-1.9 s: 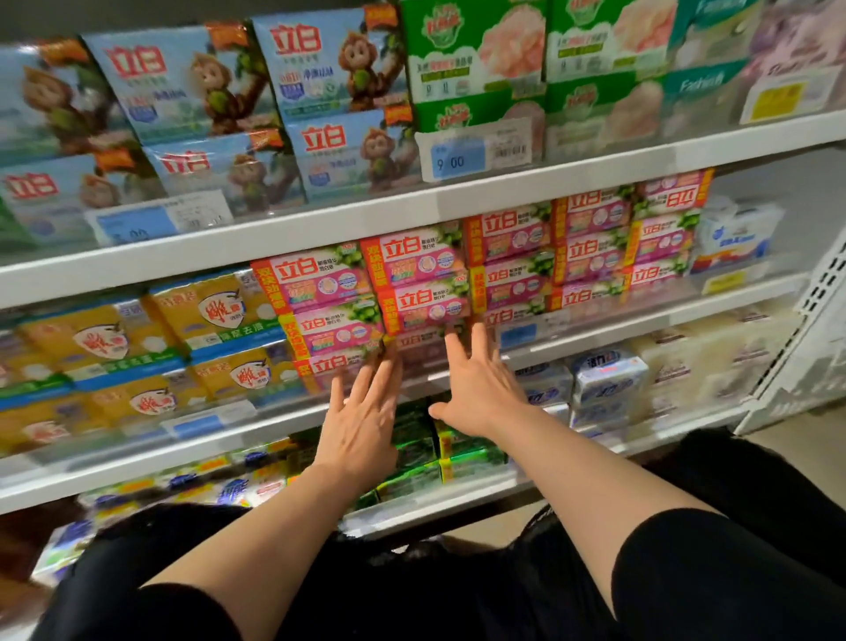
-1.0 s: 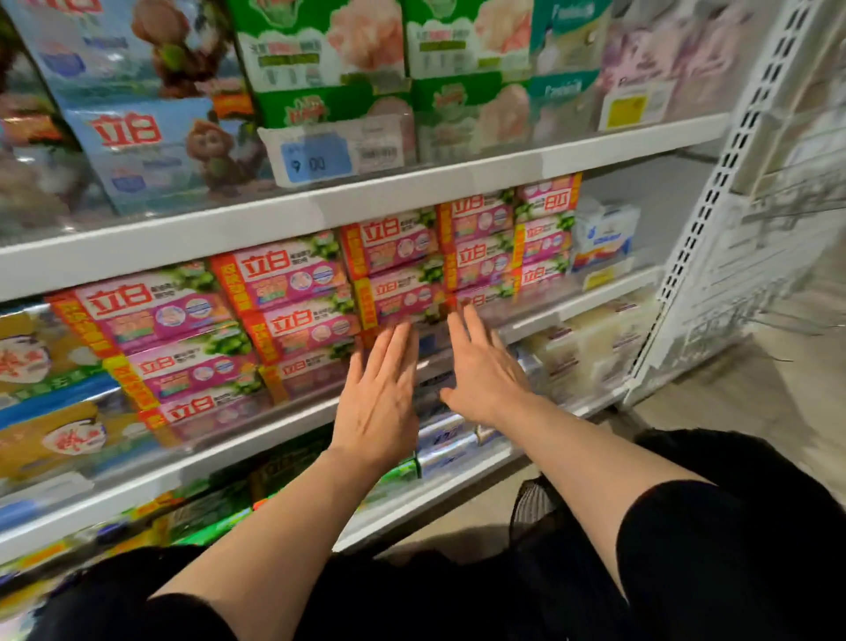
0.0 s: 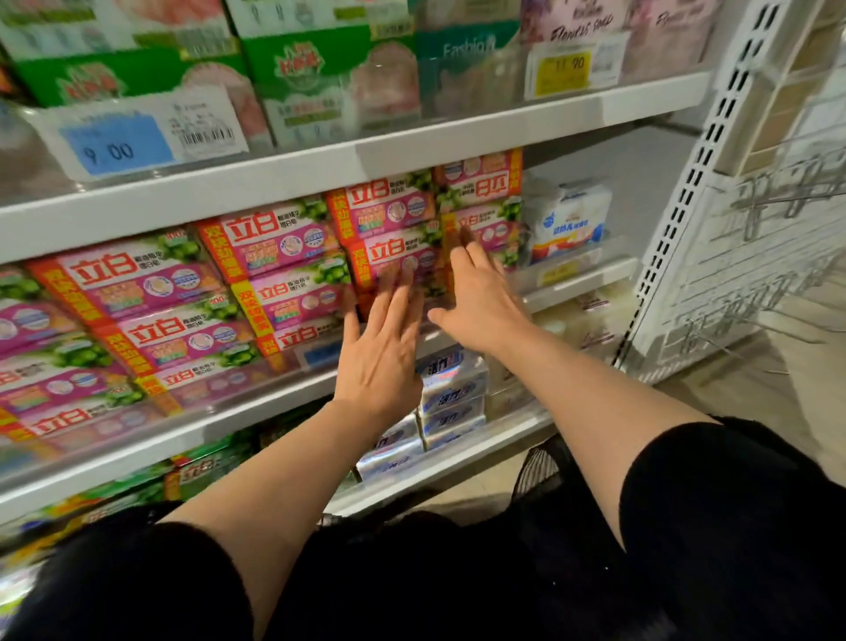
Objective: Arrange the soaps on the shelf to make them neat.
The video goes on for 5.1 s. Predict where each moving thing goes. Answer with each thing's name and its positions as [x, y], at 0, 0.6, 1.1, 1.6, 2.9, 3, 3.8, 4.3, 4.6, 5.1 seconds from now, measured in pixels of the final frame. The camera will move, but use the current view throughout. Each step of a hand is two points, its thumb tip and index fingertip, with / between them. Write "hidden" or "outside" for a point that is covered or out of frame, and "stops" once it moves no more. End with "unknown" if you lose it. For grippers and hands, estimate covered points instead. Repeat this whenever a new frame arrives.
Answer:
pink and orange soap pack: [478, 180] [476, 180] [480, 178] [486, 180] [533, 253] [523, 233] [515, 185] [515, 179] [489, 182] [476, 182]
left hand: [423, 358]/[417, 281] [433, 333]/[433, 250] [439, 328]/[433, 246] [446, 332]/[433, 248] [438, 347]/[420, 262] [435, 350]/[418, 268] [428, 361]/[419, 275] [431, 359]/[418, 276] [429, 366]/[419, 281] [430, 374]/[415, 287]
right hand: [431, 308]/[450, 261] [487, 233]/[504, 201] [486, 209]/[516, 176] [486, 199]/[509, 169] [519, 285]/[530, 220] [518, 273]/[528, 201] [503, 212]/[562, 156] [523, 195]/[566, 166] [509, 185]/[524, 156] [493, 186]/[498, 203]

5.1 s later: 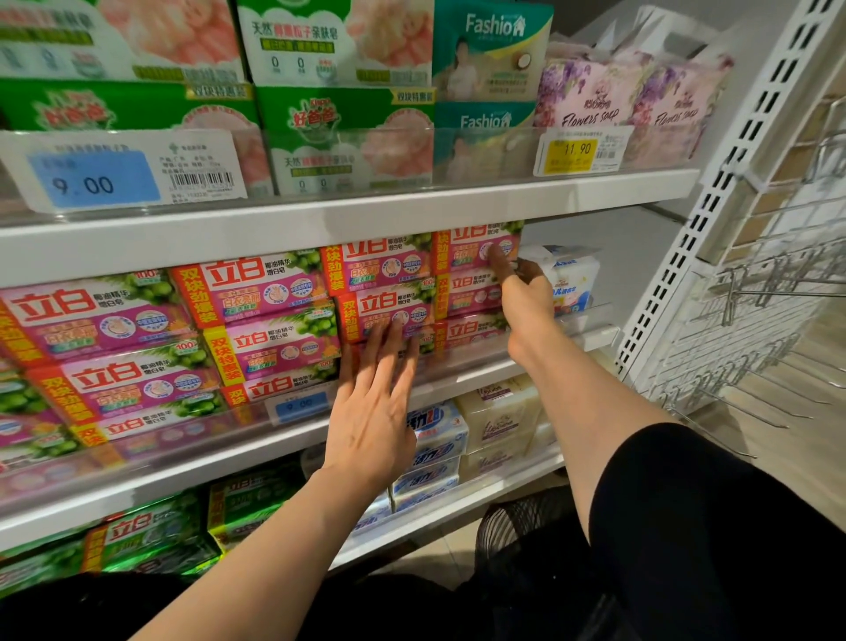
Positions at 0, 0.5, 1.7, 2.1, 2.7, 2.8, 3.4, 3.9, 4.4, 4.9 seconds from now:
left hand: [409, 434]/[403, 341] [411, 431]/[406, 340] [412, 435]/[402, 345] [409, 434]/[393, 347] [368, 451]/[361, 365] [335, 462]/[323, 371] [275, 469]/[252, 380] [348, 529]/[363, 455] [342, 543]/[342, 465] [391, 540]/[399, 464]
right hand: [491, 249]/[494, 265] [511, 231]/[491, 246] [438, 293]/[501, 263] [418, 347]/[490, 311] [411, 361]/[465, 324] [369, 377]/[397, 340] [311, 405]/[340, 345] [442, 511]/[470, 454] [409, 503]/[440, 427] [460, 487]/[493, 422]

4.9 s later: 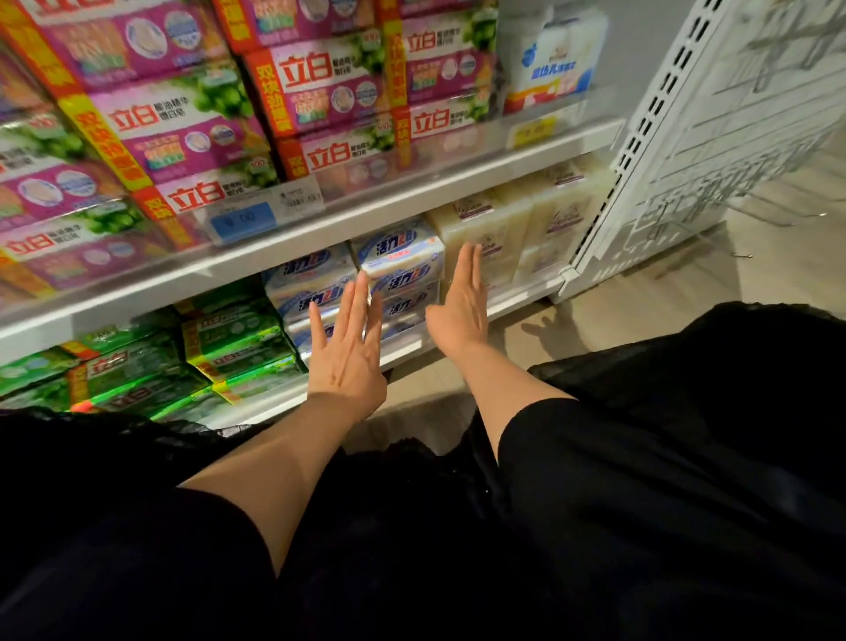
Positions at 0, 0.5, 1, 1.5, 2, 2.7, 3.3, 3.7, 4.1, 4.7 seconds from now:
left hand: [371, 359]/[372, 289] [293, 419]/[273, 360] [202, 474]/[164, 399] [127, 416]/[94, 389] [127, 401]/[93, 357] [46, 531]/outside outside outside outside outside
right hand: [438, 309]/[472, 242] [360, 343]/[390, 281] [276, 390]/[272, 331] [226, 371]/[229, 344] [215, 368]/[241, 336] [161, 422]/[142, 360] outside outside outside outside

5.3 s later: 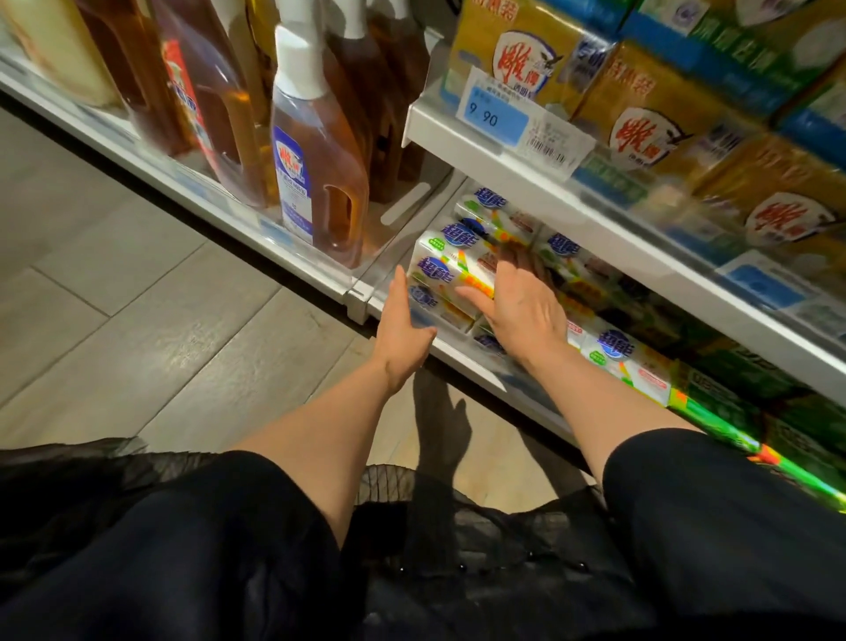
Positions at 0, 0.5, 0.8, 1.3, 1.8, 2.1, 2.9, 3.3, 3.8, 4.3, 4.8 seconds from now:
left hand: [438, 333]/[402, 263] [430, 343]/[411, 270] [432, 337]/[416, 268] [460, 377]/[430, 311] [517, 413]/[532, 370] [539, 424]/[560, 378] [590, 455]/[606, 419] [592, 450]/[603, 408] [635, 488]/[660, 455] [660, 519]/[704, 482] outside
right hand: [461, 284]/[495, 283] [460, 291]/[496, 287] [460, 290]/[496, 286] [538, 362]/[592, 317] [606, 435]/[636, 422] [589, 421]/[603, 402] [670, 417]/[712, 399] [675, 415]/[710, 383] [746, 509]/[782, 529] [793, 502]/[841, 538] outside

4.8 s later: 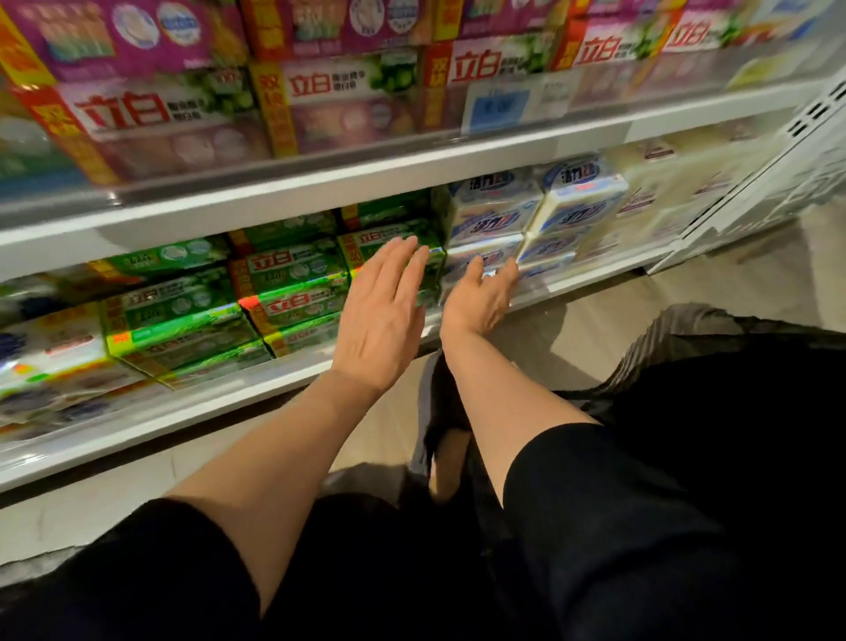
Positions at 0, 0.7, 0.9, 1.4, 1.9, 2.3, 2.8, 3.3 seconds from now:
left hand: [411, 309]/[413, 253] [461, 260]/[433, 247] [464, 263]/[435, 261] [473, 265]/[427, 239] [474, 302]/[465, 223] [465, 314]/[464, 240] [423, 336]/[416, 257] [408, 340]/[412, 261]
right hand: [477, 260]/[512, 258] [481, 246]/[511, 260] [484, 251]/[509, 261] [486, 257]/[510, 265] [569, 216]/[605, 209] [555, 214]/[595, 200] [500, 284]/[536, 263] [496, 296]/[534, 263]

